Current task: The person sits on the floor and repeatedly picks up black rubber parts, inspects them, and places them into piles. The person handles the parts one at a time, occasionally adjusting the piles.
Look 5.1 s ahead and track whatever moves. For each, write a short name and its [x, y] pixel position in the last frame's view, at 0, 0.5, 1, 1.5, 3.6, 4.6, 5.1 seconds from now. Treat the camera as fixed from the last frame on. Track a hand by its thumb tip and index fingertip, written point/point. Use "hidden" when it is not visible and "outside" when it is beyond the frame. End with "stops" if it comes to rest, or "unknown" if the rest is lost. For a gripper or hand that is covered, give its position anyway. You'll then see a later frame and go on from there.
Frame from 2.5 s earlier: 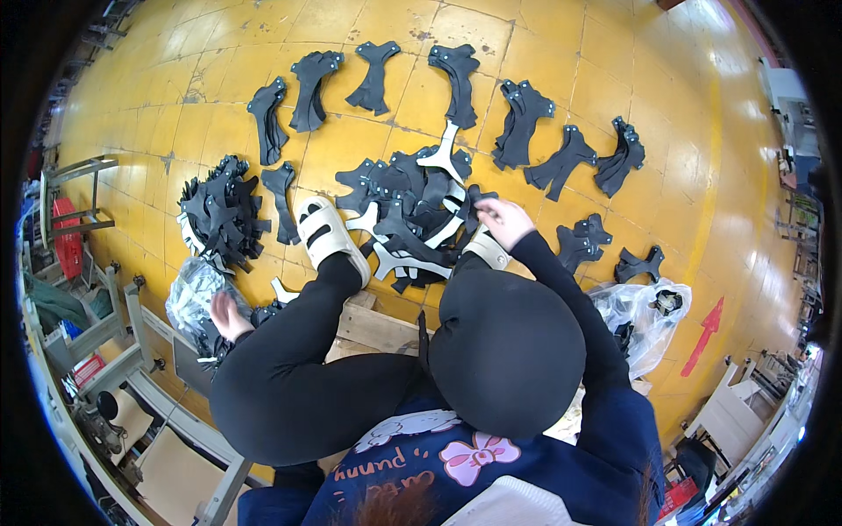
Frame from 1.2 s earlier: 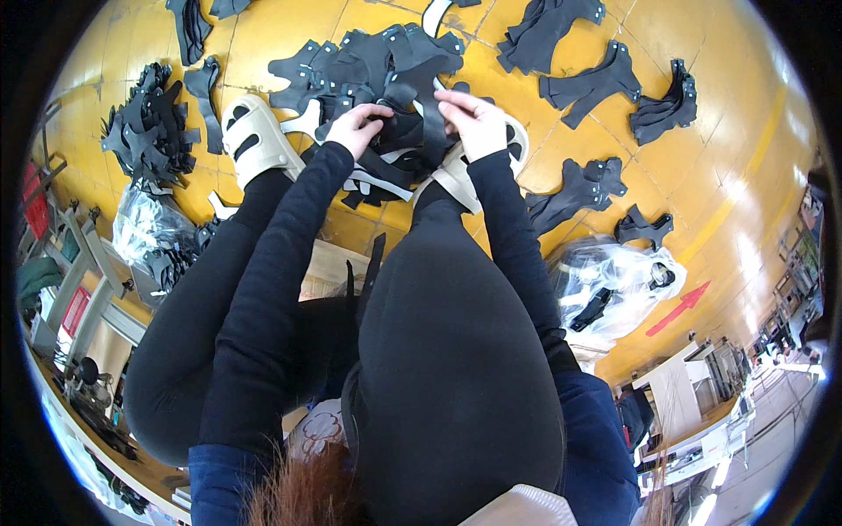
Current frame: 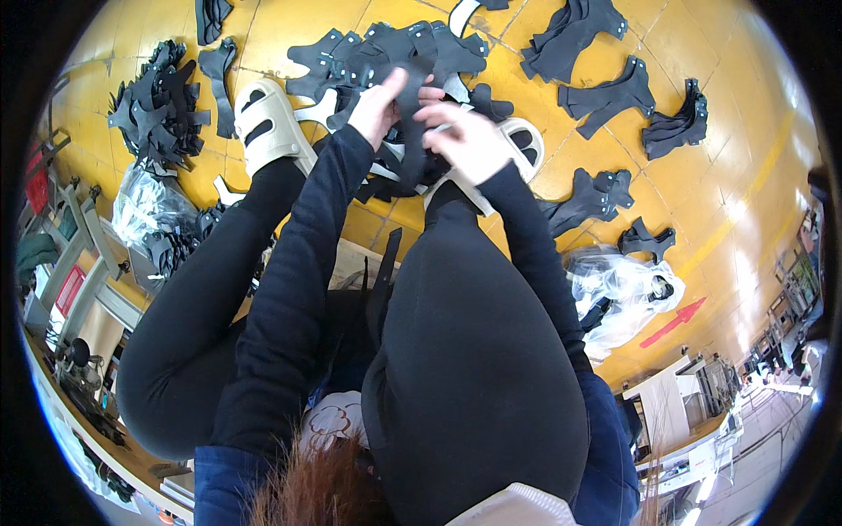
bunch of black Y-shaped rubber parts: [412, 112] [355, 102] [354, 104] [356, 103] [414, 91] [312, 50] [288, 44]
left hand: [395, 68]/[428, 78] [363, 99]/[361, 101] [361, 100]/[357, 103] [362, 99]/[358, 102] [425, 95]/[426, 88] [334, 30]/[341, 30] [349, 50]/[335, 37]
right hand: [427, 137]/[421, 115] [479, 68]/[483, 54] [490, 73]/[486, 55] [436, 41]/[441, 31] [429, 88]/[422, 68] [483, 57]/[480, 42] [486, 52]/[483, 43]

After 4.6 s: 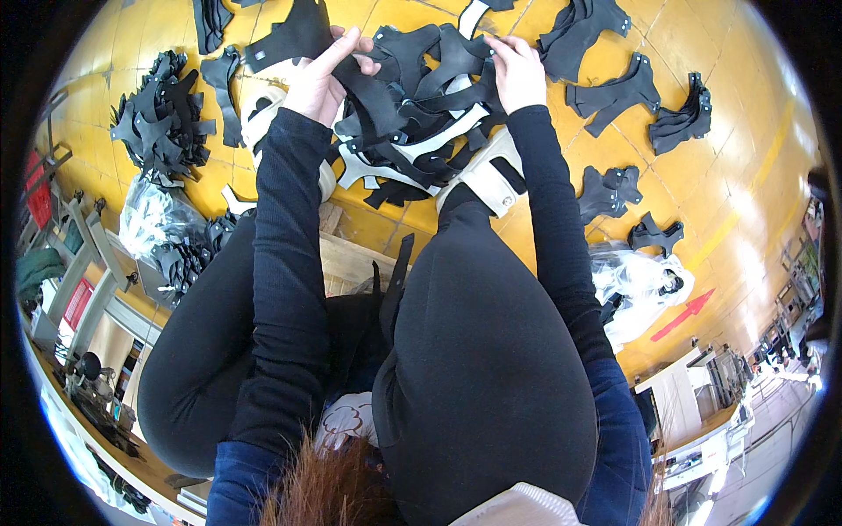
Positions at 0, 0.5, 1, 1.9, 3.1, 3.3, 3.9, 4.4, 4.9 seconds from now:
bunch of black Y-shaped rubber parts: [322, 55] [297, 50] [399, 53] [303, 51] [282, 53] [281, 54] [282, 56] [304, 58] [315, 61]
black Y-shaped rubber part: [467, 95] [467, 95] [467, 95] [467, 95] [471, 90] [457, 96] [488, 116] [539, 256] [523, 203]
left hand: [344, 35]/[351, 35] [360, 55]/[344, 42] [435, 74]/[430, 57] [301, 24]/[328, 11] [292, 24]/[295, 48] [294, 24]/[295, 50] [292, 26]/[294, 52] [315, 29]/[315, 56] [332, 33]/[329, 59]
right hand: [491, 58]/[488, 43] [497, 55]/[494, 46] [503, 25]/[520, 6] [512, 68]/[533, 48] [494, 91]/[512, 77] [480, 106]/[491, 101] [521, 127]/[534, 94] [545, 255]/[539, 246] [541, 193]/[535, 185]

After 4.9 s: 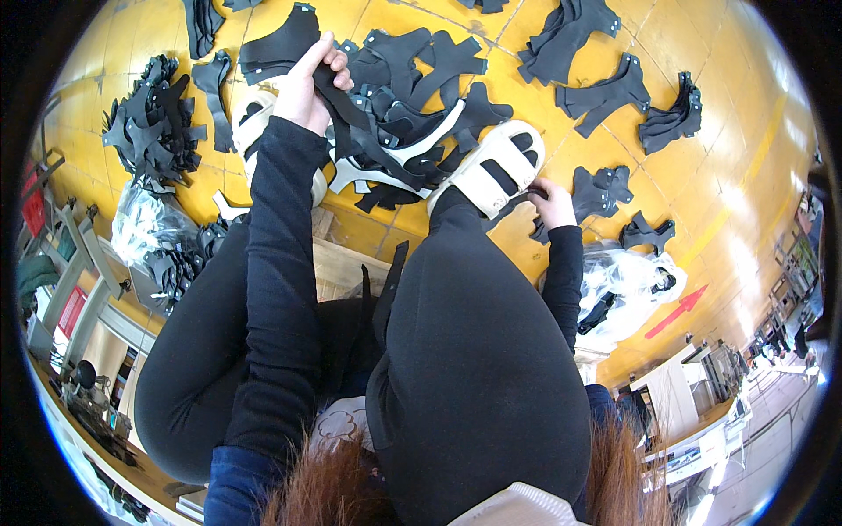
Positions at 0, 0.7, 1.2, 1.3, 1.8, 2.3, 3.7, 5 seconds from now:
bunch of black Y-shaped rubber parts: [309, 63] [330, 59] [343, 64] [343, 65] [430, 73] [435, 76] [420, 97] [407, 64]
black Y-shaped rubber part: [479, 112] [478, 108] [500, 101] [499, 100] [501, 73] [547, 55] [578, 30] [578, 30]
left hand: [327, 35]/[323, 61] [351, 39]/[350, 63] [369, 49]/[367, 75] [368, 50]/[367, 77] [451, 93]/[461, 105] [463, 119]/[462, 114] [445, 135]/[446, 120] [450, 102]/[438, 96]
right hand: [533, 196]/[527, 187] [498, 120]/[499, 113] [533, 105]/[518, 98] [530, 105]/[515, 97] [545, 88]/[540, 91] [597, 57]/[593, 51] [477, 148]/[474, 144] [480, 144]/[476, 141]

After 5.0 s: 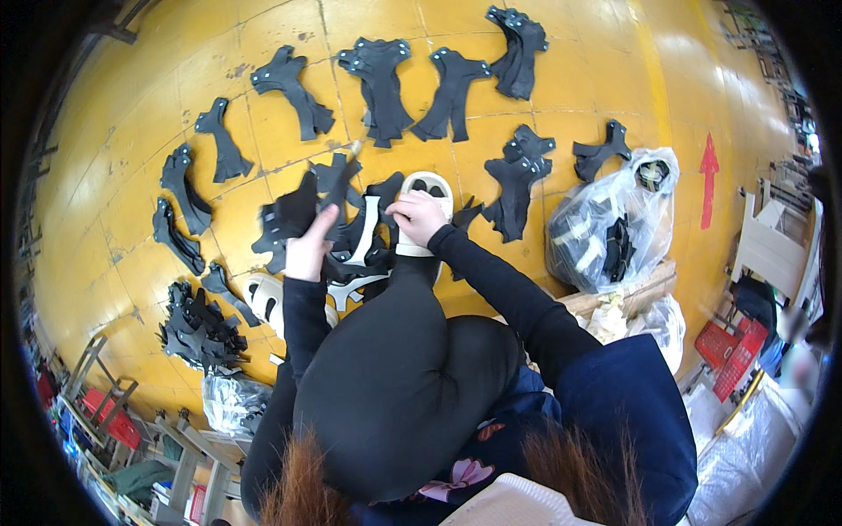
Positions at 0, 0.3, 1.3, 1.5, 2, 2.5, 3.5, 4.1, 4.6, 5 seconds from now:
bunch of black Y-shaped rubber parts: [295, 214] [291, 220] [270, 139] [222, 63] [305, 166] [267, 189] [262, 185] [266, 191] [268, 184] [256, 192]
left hand: [333, 215]/[329, 215] [324, 213]/[315, 207] [307, 148]/[304, 147] [255, 56]/[250, 54] [306, 123]/[302, 115] [302, 169]/[309, 190] [292, 193]/[289, 184] [273, 193]/[271, 172] [264, 196]/[258, 178] [275, 206]/[271, 191]
right hand: [397, 215]/[394, 214] [398, 214]/[395, 214] [403, 215]/[400, 214] [404, 219]/[399, 218] [406, 217]/[399, 218] [380, 211]/[374, 201] [291, 190]/[289, 183] [348, 179]/[340, 175] [384, 167]/[376, 164] [381, 179]/[373, 175]

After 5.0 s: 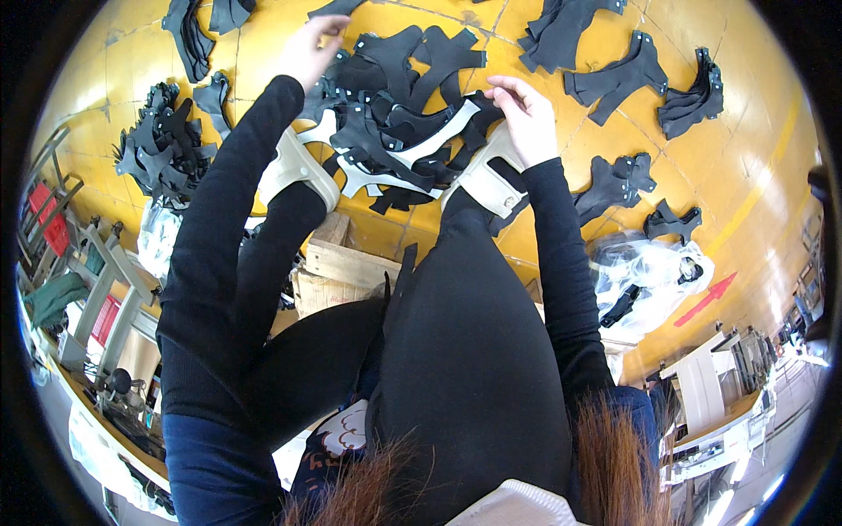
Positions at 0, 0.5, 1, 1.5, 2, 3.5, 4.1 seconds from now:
black rubber part with white underside: hidden hidden [403, 72] [402, 103] [402, 102] [395, 108] [405, 90]
left hand: [337, 38]/[343, 19] [374, 71]/[374, 47] [376, 52]/[367, 43] [358, 67]/[367, 47] [367, 57]/[365, 40] [360, 99]/[357, 96] [356, 94]/[349, 83]
right hand: [496, 92]/[488, 81] [460, 74]/[452, 58] [420, 76]/[413, 56] [428, 109]/[420, 100] [428, 110]/[419, 98] [427, 129]/[418, 120] [435, 118]/[424, 98]

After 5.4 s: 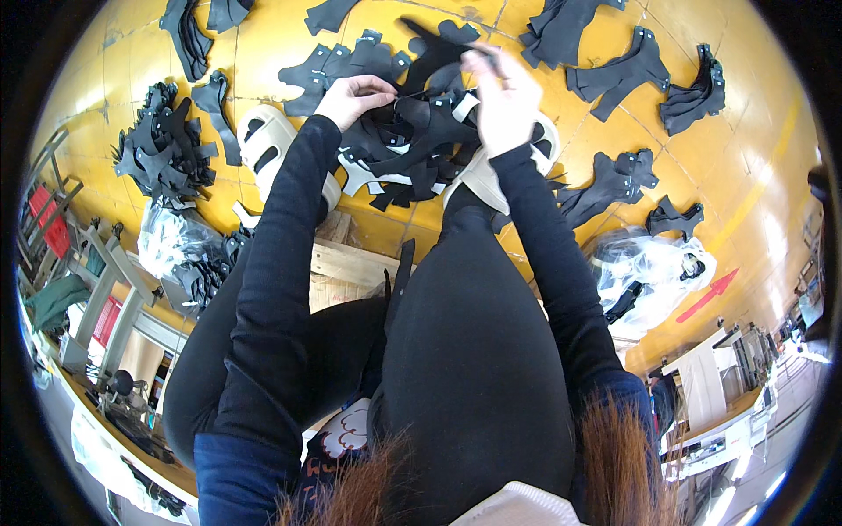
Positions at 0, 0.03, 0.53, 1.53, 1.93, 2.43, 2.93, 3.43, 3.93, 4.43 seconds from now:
black rubber part with white underside: [441, 50] [456, 34] [588, 9] [575, 17] stops
black Y-shaped rubber part: [429, 129] [429, 129] [429, 129] [429, 129] [412, 153] [426, 157] [425, 155] [410, 150] [408, 149] [403, 135]
left hand: [388, 99]/[393, 92] [387, 98]/[391, 93] [384, 89]/[384, 81] [355, 85]/[361, 78] [352, 77]/[358, 72] [324, 103]/[329, 98] [352, 125]/[342, 119] [379, 108]/[386, 101] [350, 89]/[341, 81] [379, 102]/[375, 94]
right hand: [469, 59]/[465, 52] [487, 50]/[483, 42] [633, 25]/[637, 22] [463, 113]/[461, 103] [440, 145]/[444, 136] [460, 135]/[460, 125] [455, 145]/[453, 135] [401, 146]/[388, 131] [429, 153]/[417, 144] [421, 133]/[409, 124]

